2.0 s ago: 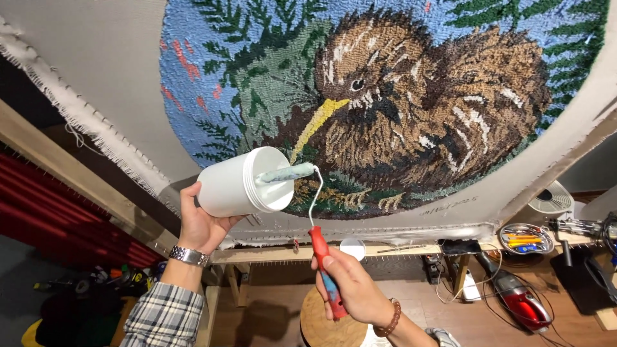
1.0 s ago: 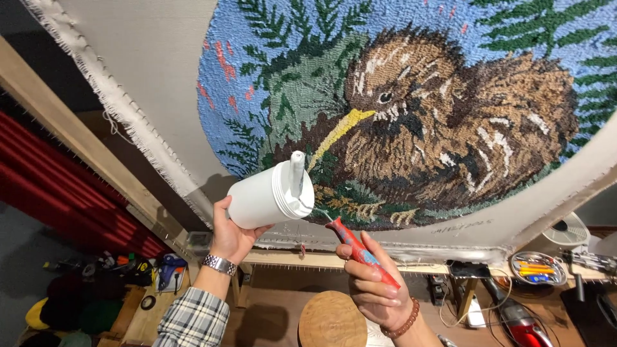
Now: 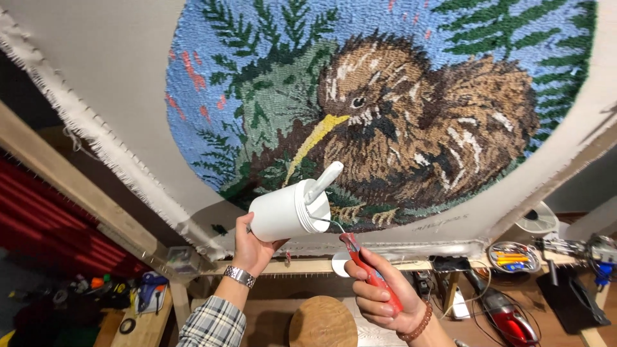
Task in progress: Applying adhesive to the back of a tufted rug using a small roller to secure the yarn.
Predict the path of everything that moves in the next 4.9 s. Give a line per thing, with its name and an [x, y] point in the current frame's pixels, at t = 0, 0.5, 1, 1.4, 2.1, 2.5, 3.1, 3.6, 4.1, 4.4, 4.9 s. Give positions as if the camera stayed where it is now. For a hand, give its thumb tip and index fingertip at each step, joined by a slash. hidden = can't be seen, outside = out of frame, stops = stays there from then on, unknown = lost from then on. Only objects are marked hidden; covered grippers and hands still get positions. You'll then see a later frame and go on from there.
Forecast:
white plastic adhesive jar: [289, 210] [335, 209] [342, 211] [321, 215] [318, 220] [323, 220] [322, 223] [324, 222] [330, 221] stops
small red-handled paint roller: [347, 238] [391, 239] [439, 210] [421, 181] [398, 191] [401, 193] [426, 176] [421, 175] [460, 153] [477, 155] [465, 191]
left hand: [251, 215]/[268, 205] [300, 208]/[314, 203] [310, 211]/[319, 204] [291, 218]/[298, 212] [287, 224]/[292, 217] [291, 223]/[299, 216] [290, 226]/[297, 220] [293, 225]/[300, 219] [299, 223]/[306, 217] stops
right hand: [363, 250]/[366, 277] [395, 252]/[393, 281] [432, 218]/[417, 236] [412, 194]/[409, 207] [394, 205]/[395, 216] [396, 209]/[396, 219] [418, 189]/[413, 197] [416, 187]/[412, 194] [460, 166]/[461, 176] [482, 169]/[479, 166] [462, 202]/[454, 212]

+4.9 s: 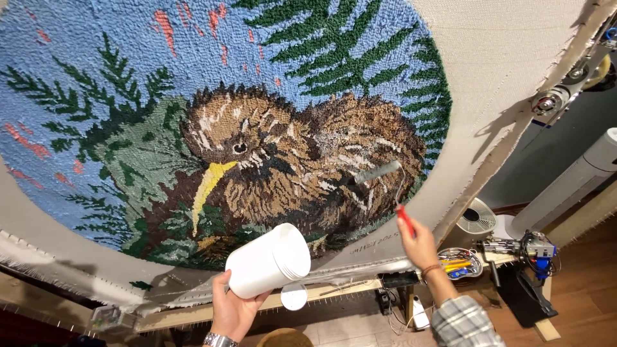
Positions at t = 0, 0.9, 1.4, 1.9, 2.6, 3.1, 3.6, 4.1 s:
white plastic adhesive jar: [268, 261] [262, 260] [258, 260] [255, 260] [258, 259] [258, 259] [266, 255] [265, 256]
small red-handled paint roller: [401, 209] [363, 176] [344, 187] [336, 199] [339, 182] [344, 193] [390, 195] [393, 177]
left hand: [228, 271]/[245, 260] [223, 268]/[237, 259] [218, 268]/[234, 258] [215, 270]/[231, 259] [217, 270]/[233, 257] [218, 269]/[235, 260] [226, 264]/[243, 257] [226, 265]/[241, 258]
right hand: [398, 221]/[394, 230] [357, 185]/[351, 202] [340, 199]/[333, 209] [332, 209]/[326, 221] [333, 193]/[328, 205] [341, 203]/[337, 216] [386, 204]/[382, 218] [389, 185]/[383, 197]

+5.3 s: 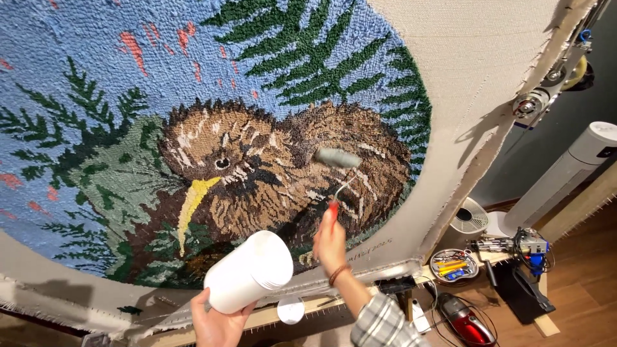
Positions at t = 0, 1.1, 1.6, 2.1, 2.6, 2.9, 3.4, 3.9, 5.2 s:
white plastic adhesive jar: [249, 272] [170, 288] [180, 283] [194, 278] [205, 274] [209, 274] [211, 273] [210, 276] [209, 283]
small red-handled paint roller: [334, 202] [289, 207] [314, 187] [328, 169] [327, 161] [364, 191] [328, 178] [322, 183] [322, 209]
left hand: [207, 287]/[222, 274] [117, 309]/[135, 303] [128, 305]/[150, 290] [144, 296]/[162, 279] [157, 292]/[173, 277] [162, 290]/[181, 277] [164, 291]/[185, 274] [164, 295]/[185, 279] [164, 302]/[183, 284]
right hand: [332, 211]/[317, 232] [292, 209]/[265, 240] [313, 190]/[290, 220] [323, 179]/[321, 196] [324, 172]/[328, 183] [362, 199]/[373, 202] [329, 187]/[339, 200] [322, 193]/[325, 204] [321, 216]/[332, 230]

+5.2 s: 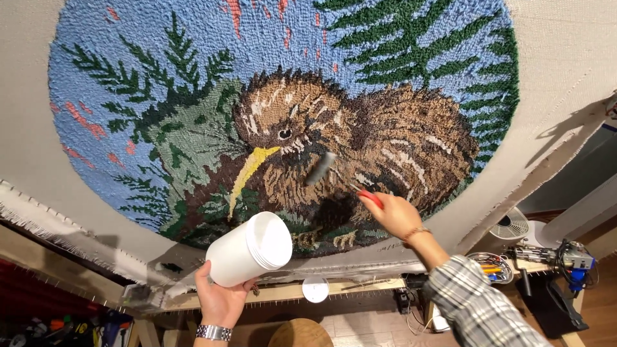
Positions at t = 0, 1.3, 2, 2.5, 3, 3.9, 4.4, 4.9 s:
white plastic adhesive jar: [249, 250] [268, 248] [278, 253] [289, 255] [297, 267] [265, 277] [219, 286] [170, 291]
small red-handled paint roller: [362, 193] [394, 208] [416, 216] [396, 220] [396, 224] [391, 223] [327, 218] [255, 223]
left hand: [209, 260]/[224, 247] [231, 256]/[243, 243] [242, 260]/[251, 247] [255, 258]/[263, 245] [264, 267]/[271, 253] [226, 279]/[235, 266] [172, 297]/[191, 282] [117, 303]/[144, 289]
right hand: [361, 199]/[370, 215] [392, 214]/[402, 226] [415, 221]/[425, 233] [394, 226]/[401, 236] [395, 229]/[404, 243] [393, 228]/[399, 238] [328, 225]/[343, 231] [254, 228]/[271, 236]

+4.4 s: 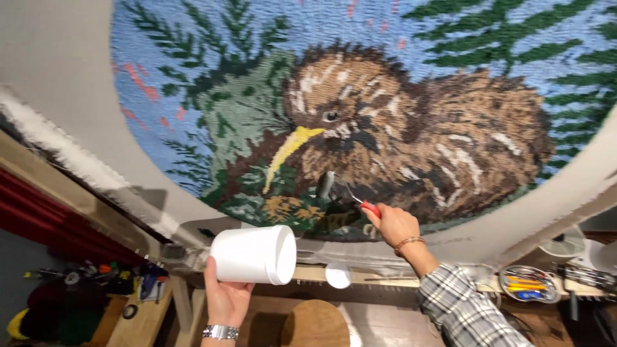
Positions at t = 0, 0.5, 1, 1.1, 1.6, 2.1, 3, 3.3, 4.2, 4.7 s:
white plastic adhesive jar: [253, 254] [208, 251] [204, 243] [204, 243] [195, 247] [182, 254] [170, 260] [168, 259] [167, 246] [169, 244]
small red-handled paint roller: [364, 204] [291, 198] [331, 204] [305, 196] [329, 219] [292, 227] [265, 217] [277, 241] [221, 305] [222, 303]
left hand: [210, 257]/[227, 246] [162, 254]/[185, 244] [157, 244]/[183, 236] [158, 244]/[182, 236] [148, 248]/[174, 240] [132, 259]/[160, 247] [120, 267]/[147, 254] [114, 266]/[144, 254] [106, 254]/[141, 236] [108, 259]/[143, 235]
right hand: [365, 212]/[379, 219] [290, 204]/[305, 213] [327, 210]/[339, 223] [300, 201]/[311, 205] [327, 225]/[335, 243] [288, 231]/[294, 251] [261, 222]/[262, 241] [274, 246]/[276, 268] [223, 325]/[226, 344] [226, 322]/[231, 342]

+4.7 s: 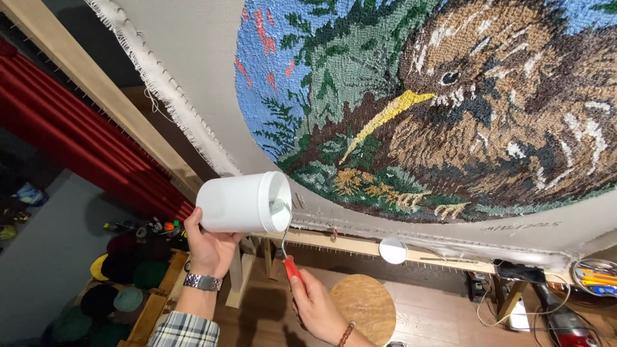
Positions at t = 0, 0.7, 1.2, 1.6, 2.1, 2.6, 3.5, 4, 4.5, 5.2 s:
white plastic adhesive jar: [244, 202] [246, 200] [243, 209] [241, 215] [241, 216] [242, 221] [238, 211] [256, 220] [268, 205] [266, 199]
small red-handled paint roller: [288, 260] [293, 252] [296, 255] [300, 258] [303, 257] [291, 266] [308, 258] [324, 253] [327, 234] [348, 215]
left hand: [198, 209]/[221, 193] [200, 204]/[225, 192] [195, 209]/[225, 201] [193, 207]/[223, 202] [195, 210]/[226, 205] [195, 212]/[228, 191] [191, 217]/[213, 201] [214, 232]/[233, 216] [228, 213]/[246, 202] [229, 199]/[247, 192]
right hand: [292, 277]/[297, 295] [297, 270]/[300, 285] [300, 270]/[305, 287] [306, 274]/[317, 290] [311, 274]/[313, 285] [296, 293]/[294, 295] [321, 277]/[309, 294] [342, 269]/[332, 289] [352, 249]/[347, 262] [341, 223]/[337, 237]

